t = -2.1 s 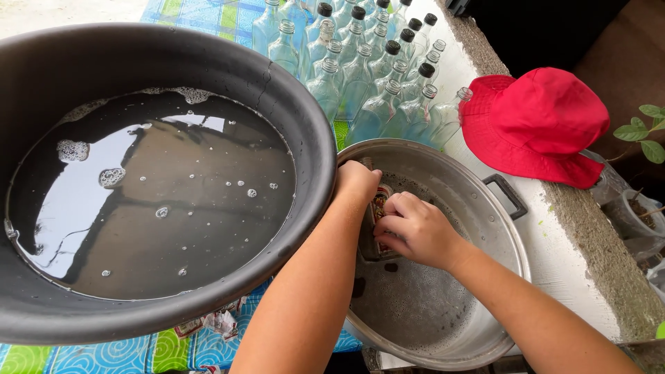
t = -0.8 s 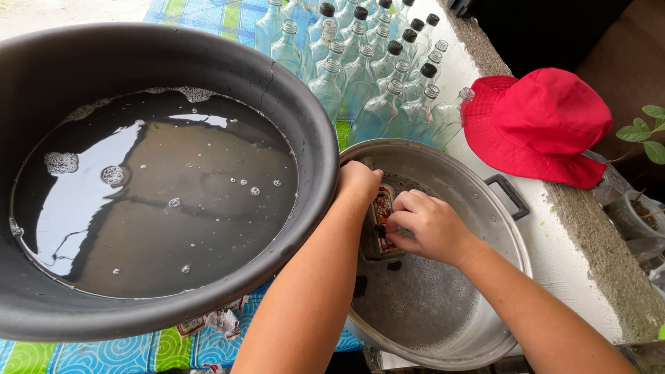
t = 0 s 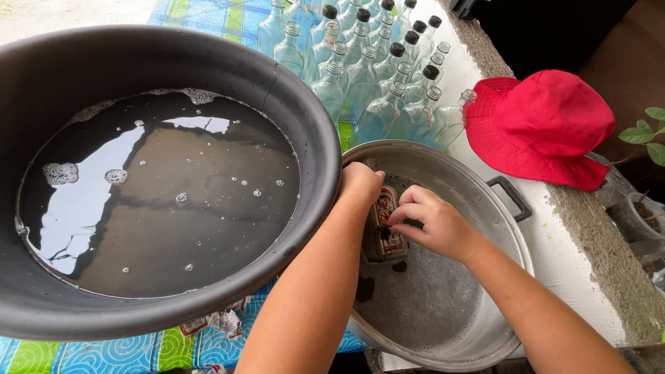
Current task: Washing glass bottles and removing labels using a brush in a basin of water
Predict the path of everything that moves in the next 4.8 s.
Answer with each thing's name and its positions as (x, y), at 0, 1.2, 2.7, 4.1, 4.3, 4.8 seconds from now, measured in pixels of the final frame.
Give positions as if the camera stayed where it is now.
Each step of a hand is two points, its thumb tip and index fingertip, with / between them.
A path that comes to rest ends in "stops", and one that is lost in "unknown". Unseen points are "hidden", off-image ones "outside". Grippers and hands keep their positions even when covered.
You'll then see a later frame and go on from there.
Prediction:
right hand: (393, 225)/(395, 223) (388, 224)/(388, 224) (394, 225)/(392, 222) (386, 239)/(386, 228) stops

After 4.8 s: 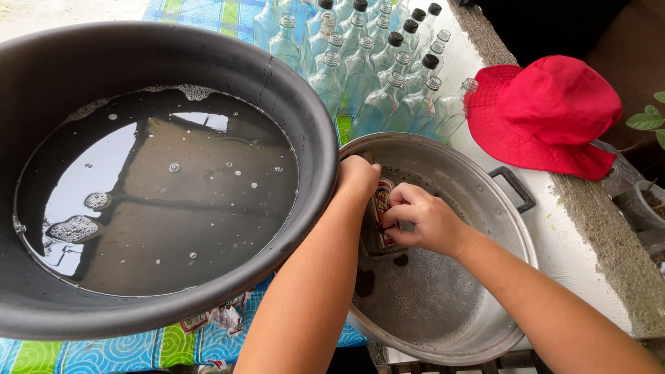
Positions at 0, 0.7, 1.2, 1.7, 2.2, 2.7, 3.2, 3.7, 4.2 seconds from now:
left hand: (383, 163)/(355, 170) (381, 164)/(359, 172) (394, 146)/(378, 154) (378, 82)/(361, 75) (362, 84)/(348, 73) (408, 151)/(393, 150) (373, 182)/(349, 195) stops
right hand: (384, 229)/(388, 225) (399, 207)/(400, 206) (391, 217)/(394, 220) (278, 296)/(272, 285) (271, 282)/(256, 268) (413, 201)/(406, 208) (405, 202)/(400, 198) (421, 180)/(408, 191) (428, 166)/(442, 185)

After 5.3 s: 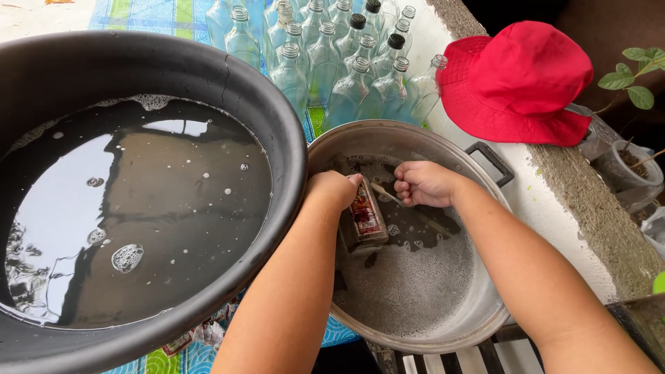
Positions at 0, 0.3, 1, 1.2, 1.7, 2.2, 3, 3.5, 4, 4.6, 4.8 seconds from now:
glass bottle with red label: (363, 211) (363, 213) (366, 210) (366, 210) (364, 211) (364, 210) (362, 214) (361, 219) (362, 203) (365, 198) (360, 196)
white and green toothbrush: (407, 207) (407, 207) (407, 207) (407, 207) (407, 207) (407, 207) (432, 192) (420, 179) (398, 204) (396, 234) (394, 210)
left hand: (360, 176)/(334, 188) (362, 176)/(335, 188) (363, 176)/(335, 188) (364, 176)/(335, 187) (363, 175)/(335, 187) (363, 175)/(337, 188) (364, 184)/(344, 193) (361, 168)/(342, 180) (356, 151)/(344, 157) (365, 146)/(345, 140) (364, 145)/(344, 139)
right hand: (404, 181)/(400, 174) (408, 184)/(405, 177) (402, 181)/(403, 191) (395, 177)/(407, 192) (415, 136)/(417, 166) (393, 177)/(400, 179) (403, 185)/(407, 189) (414, 186)/(409, 184) (398, 206)/(395, 210) (401, 235)/(399, 242) (395, 218)/(394, 225)

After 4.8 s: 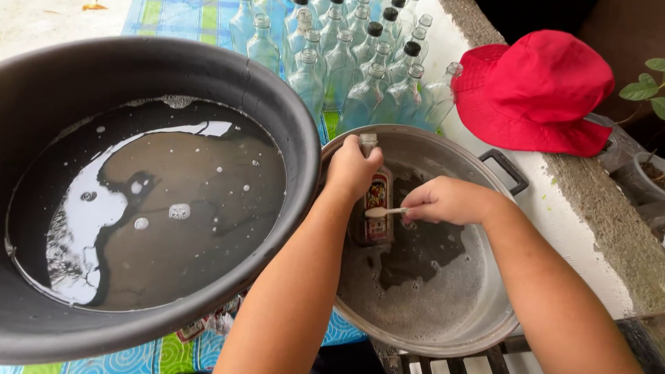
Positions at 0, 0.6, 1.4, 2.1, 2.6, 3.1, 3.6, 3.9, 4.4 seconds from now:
white and green toothbrush: (407, 210) (409, 220) (424, 202) (430, 205) (434, 190) (434, 193) (427, 206) (430, 203) hidden
left hand: (379, 150)/(359, 143) (377, 147)/(359, 142) (377, 155)/(357, 156) stops
right hand: (408, 221)/(406, 229) (405, 226)/(406, 229) (417, 209)/(431, 214) (414, 203)/(415, 200) (425, 185)/(422, 181) (426, 189)/(421, 184) (400, 194)/(410, 197) (411, 198)/(414, 204) (420, 234)/(412, 185)

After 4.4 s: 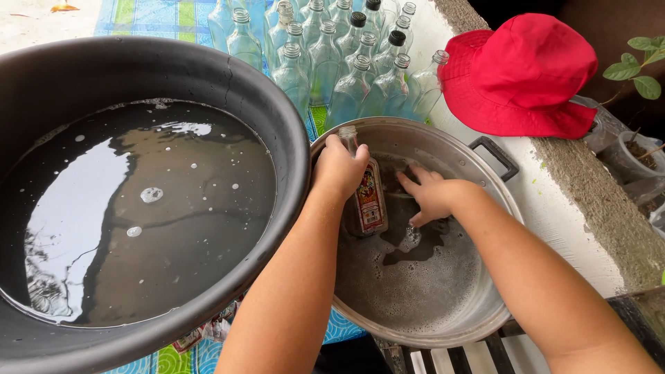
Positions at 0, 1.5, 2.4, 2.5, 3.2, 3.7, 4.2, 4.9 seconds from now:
left hand: (365, 146)/(344, 151) (363, 143)/(348, 149) (362, 144)/(346, 148) (362, 144)/(346, 148) (362, 143)/(347, 147) (365, 140)/(359, 149) (370, 142)/(361, 150) (363, 140)/(356, 151)
right hand: (409, 224)/(399, 176) (414, 203)/(416, 196) (420, 141)/(425, 159) (422, 137)/(428, 160) (409, 156)/(407, 166) (376, 182)/(373, 160) (368, 176)/(368, 173) (404, 166)/(402, 173)

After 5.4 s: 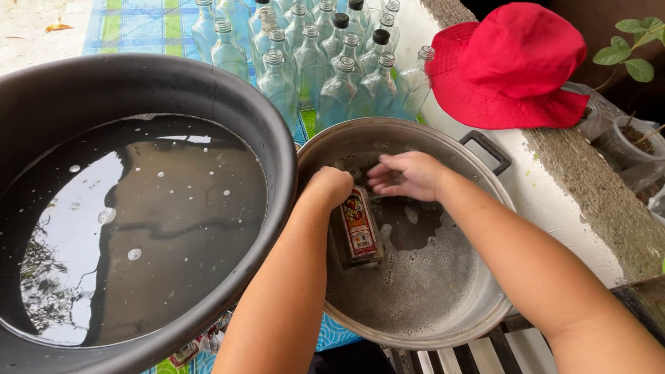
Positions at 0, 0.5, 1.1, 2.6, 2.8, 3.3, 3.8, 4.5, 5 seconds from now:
glass bottle with red label: (355, 221) (358, 218) (360, 225) (359, 221) (361, 229) (361, 219) (362, 220) (354, 208) (356, 207)
left hand: (340, 188)/(333, 187) (348, 174)/(334, 182) (348, 175)/(334, 188) (347, 171)/(335, 188) (349, 172)/(334, 189) (348, 170)/(335, 185) (345, 176)/(337, 182) (348, 171)/(338, 184) (351, 169)/(339, 186)
right hand: (381, 156)/(373, 172) (396, 153)/(392, 164) (384, 176)/(386, 194) (371, 230)/(374, 220) (359, 255)/(347, 233) (385, 222)/(384, 217) (372, 233)/(372, 228) (355, 256)/(362, 245) (358, 246)/(366, 242)

